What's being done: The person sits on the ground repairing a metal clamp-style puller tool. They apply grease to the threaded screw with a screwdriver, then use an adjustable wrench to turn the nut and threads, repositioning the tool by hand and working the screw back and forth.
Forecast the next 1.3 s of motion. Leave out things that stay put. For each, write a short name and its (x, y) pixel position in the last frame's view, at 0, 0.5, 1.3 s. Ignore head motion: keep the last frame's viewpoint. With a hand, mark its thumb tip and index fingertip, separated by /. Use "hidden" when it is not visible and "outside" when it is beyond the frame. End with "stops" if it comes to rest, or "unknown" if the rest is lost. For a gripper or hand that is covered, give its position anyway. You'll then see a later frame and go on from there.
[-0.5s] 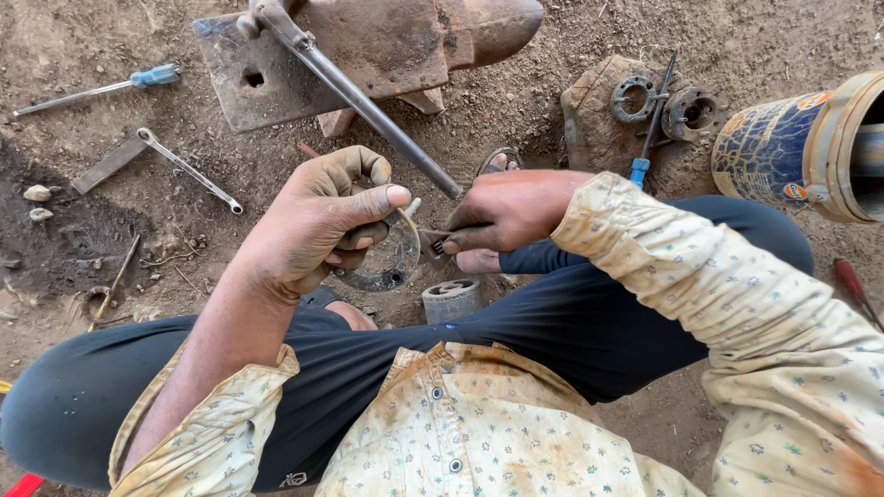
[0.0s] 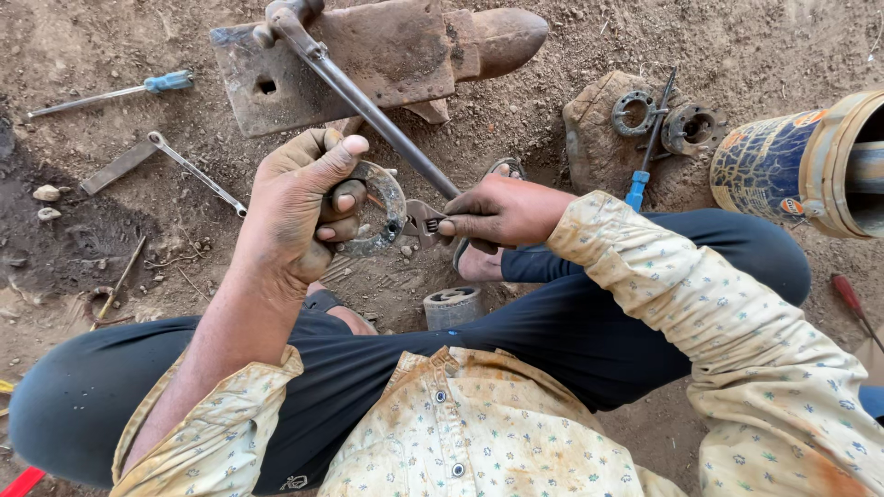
metal ring with threaded rods: (362, 210) (306, 174) (340, 194)
adjustable wrench: (437, 225) (435, 49) (460, 56)
left hand: (356, 138)/(346, 148) (243, 100)/(253, 115) (251, 121)/(316, 130)
right hand: (448, 232)/(451, 242) (431, 62)/(436, 49) (431, 226)/(415, 210)

